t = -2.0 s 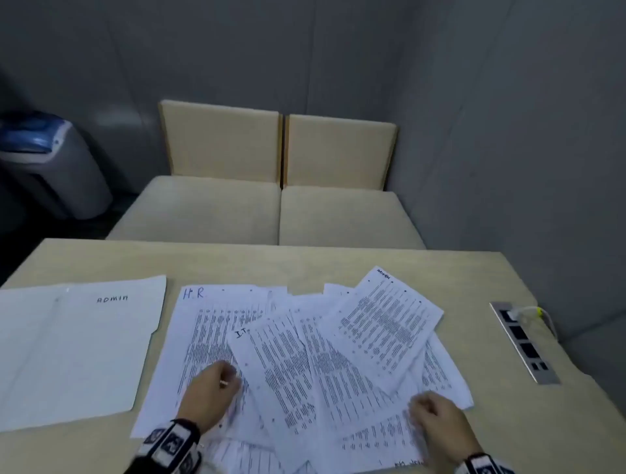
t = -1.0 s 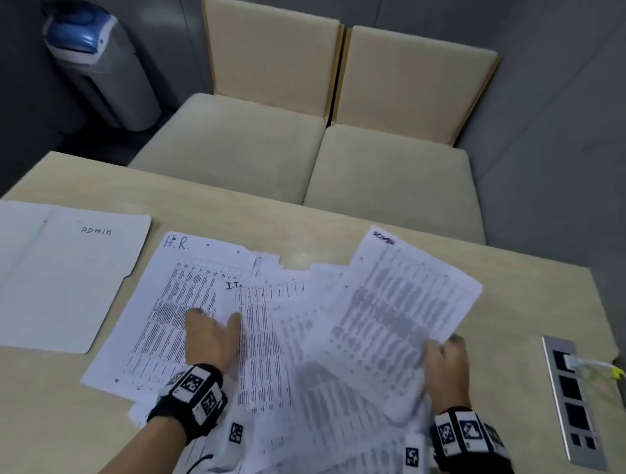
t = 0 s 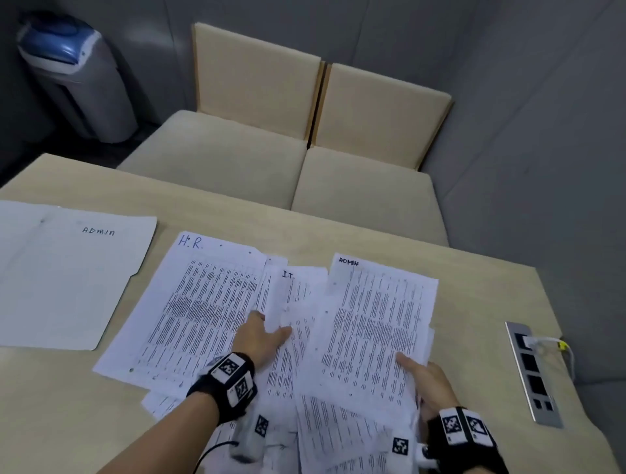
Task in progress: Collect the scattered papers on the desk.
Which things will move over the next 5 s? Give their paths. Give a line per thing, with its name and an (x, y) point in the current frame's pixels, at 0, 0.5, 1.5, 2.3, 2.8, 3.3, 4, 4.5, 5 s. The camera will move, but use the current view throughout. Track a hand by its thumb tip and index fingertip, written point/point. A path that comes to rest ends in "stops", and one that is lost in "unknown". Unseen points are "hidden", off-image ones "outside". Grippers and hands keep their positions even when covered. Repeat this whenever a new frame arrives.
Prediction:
stack of printed papers: (360, 347) (397, 292) (384, 302) (392, 299) (422, 270) (378, 283) (389, 309) (374, 288) (399, 310)
left hand: (292, 325)/(268, 322) (323, 311)/(321, 308) (340, 294)/(305, 234) (348, 290)/(320, 253) (355, 286)/(290, 232) (352, 294)/(316, 274) (361, 298)/(322, 254) (352, 292)/(323, 260) (321, 277)/(307, 296)
right hand: (394, 358)/(392, 363) (424, 328)/(418, 315) (395, 324)/(402, 302) (409, 307)/(413, 297) (449, 294)/(448, 274) (398, 314)/(408, 292) (422, 312)/(415, 298) (411, 306)/(419, 285) (455, 308)/(447, 297)

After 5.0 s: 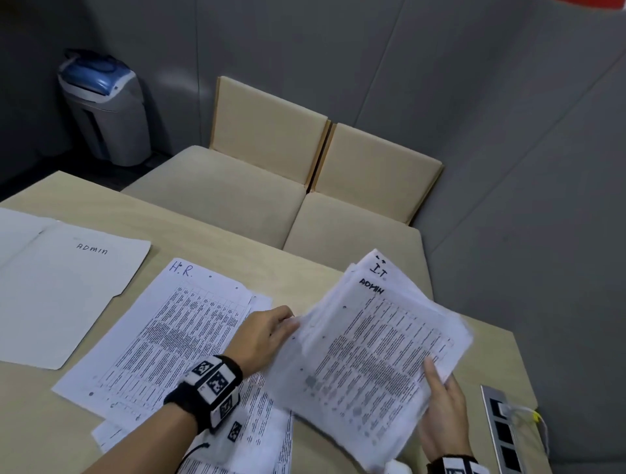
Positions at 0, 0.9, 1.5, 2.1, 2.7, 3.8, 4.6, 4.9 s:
stack of printed papers: (370, 360) (329, 396) (389, 277) (358, 312) (360, 304) (364, 305) (323, 380) (333, 377)
left hand: (298, 318)/(282, 336) (260, 364)/(258, 379) (325, 307)/(306, 269) (337, 273)/(323, 253) (301, 297)/(289, 287) (274, 289)/(272, 288) (245, 333)/(238, 327) (252, 348)/(253, 353)
right hand: (425, 363)/(417, 351) (354, 408)/(351, 404) (421, 317)/(415, 305) (393, 314)/(388, 308) (391, 312)/(391, 304) (391, 322)/(395, 305) (350, 389)/(353, 377) (366, 386)/(365, 376)

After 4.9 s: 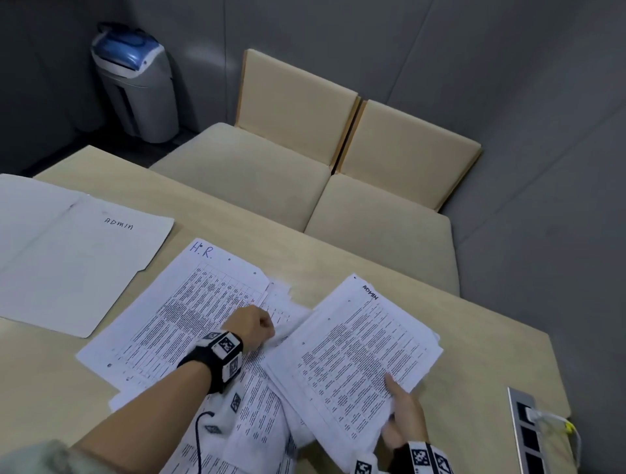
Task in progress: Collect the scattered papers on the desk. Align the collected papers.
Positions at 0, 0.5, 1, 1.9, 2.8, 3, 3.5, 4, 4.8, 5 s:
stack of printed papers: (350, 366) (332, 359) (376, 298) (301, 368) (291, 358) (303, 376) (376, 344) (330, 386) (276, 368) (262, 333)
left hand: (270, 331)/(270, 337) (254, 346)/(255, 355) (320, 297)/(298, 258) (192, 326)/(159, 302) (246, 346)/(237, 322) (252, 360)/(266, 344) (217, 384)/(209, 335) (211, 345)/(216, 344) (244, 334)/(235, 304) (228, 308)/(223, 291)
right hand: (384, 379)/(384, 368) (352, 354)/(362, 350) (375, 322)/(386, 301) (334, 372)/(334, 360) (331, 367)/(330, 348) (339, 373)/(344, 348) (404, 359)/(403, 340) (359, 390)/(356, 375) (306, 356)/(307, 347) (305, 366)/(316, 368)

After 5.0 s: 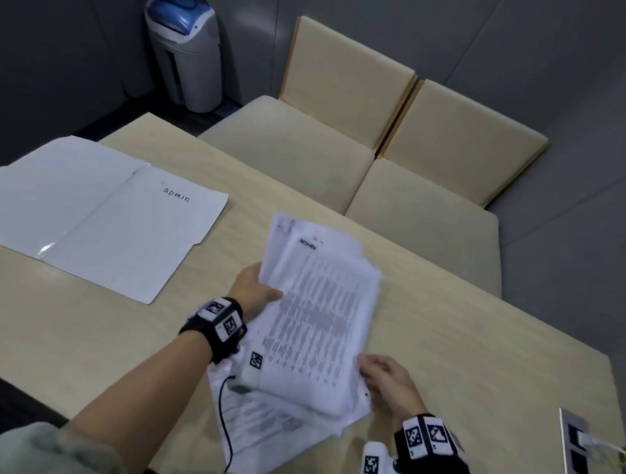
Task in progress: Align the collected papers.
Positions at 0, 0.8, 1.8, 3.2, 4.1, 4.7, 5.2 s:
stack of printed papers: (313, 321) (267, 289) (342, 339) (375, 278) (375, 274) (393, 278) (400, 271)
left hand: (282, 292)/(276, 274) (233, 277)/(227, 257) (320, 327)/(326, 284) (332, 264)/(318, 237) (345, 261)/(333, 245) (372, 244)/(341, 225) (368, 191)/(355, 199)
right hand: (354, 359)/(361, 362) (427, 356)/(424, 358) (373, 329)/(394, 336) (430, 255)/(438, 233) (405, 280)/(423, 237) (404, 315)/(413, 292) (419, 290)/(412, 295)

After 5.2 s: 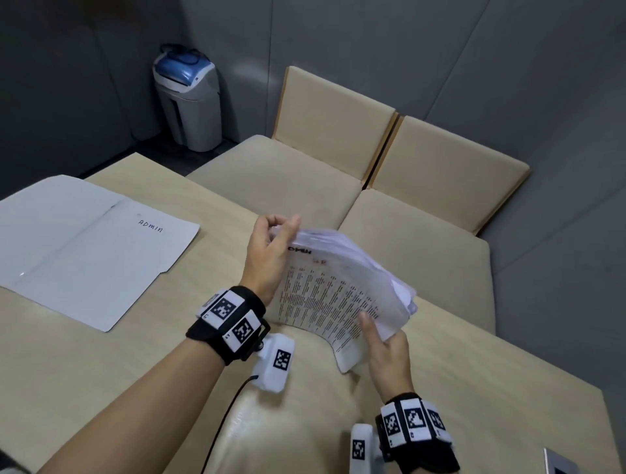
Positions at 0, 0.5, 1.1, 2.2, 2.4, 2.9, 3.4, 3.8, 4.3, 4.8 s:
stack of printed papers: (337, 293) (338, 303) (347, 302) (355, 284) (327, 309) (327, 315) (321, 311) (317, 297) (320, 291) (320, 300)
left hand: (298, 216)/(291, 224) (314, 298)/(285, 270) (308, 290)/(302, 261) (299, 289)/(292, 282) (284, 295)/(277, 273) (270, 246)/(274, 255) (288, 273)/(277, 268) (279, 270)/(269, 268) (280, 268)/(277, 255) (279, 275)/(271, 257)
right hand: (363, 314)/(355, 319) (341, 338)/(350, 315) (355, 330)/(367, 308) (378, 308)/(385, 296) (358, 338)/(373, 327) (404, 318)/(399, 314) (370, 324)/(369, 305) (371, 318)/(373, 316) (368, 319)/(385, 301) (350, 331)/(365, 309)

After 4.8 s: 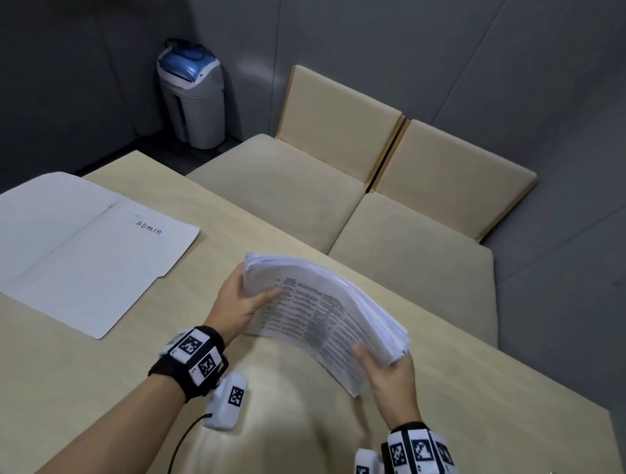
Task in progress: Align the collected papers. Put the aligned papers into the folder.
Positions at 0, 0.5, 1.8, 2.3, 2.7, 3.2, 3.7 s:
stack of printed papers: (323, 315) (287, 309) (161, 293) (220, 342) (268, 311) hidden hidden
white folder labeled admin: (80, 249) (80, 249) (85, 247) (180, 294) (228, 324) (231, 332) (128, 284)
left hand: (281, 287)/(273, 267) (257, 266)/(261, 262) outside (55, 240)/(76, 240) (165, 270)/(167, 270) (158, 321)/(164, 305) (36, 264)/(46, 242)
right hand: (354, 349)/(370, 325) (332, 303)/(331, 283) (176, 308)/(189, 309) (238, 364)/(251, 365) (251, 329)/(241, 347) (258, 327)/(241, 344) (210, 344)/(217, 343)

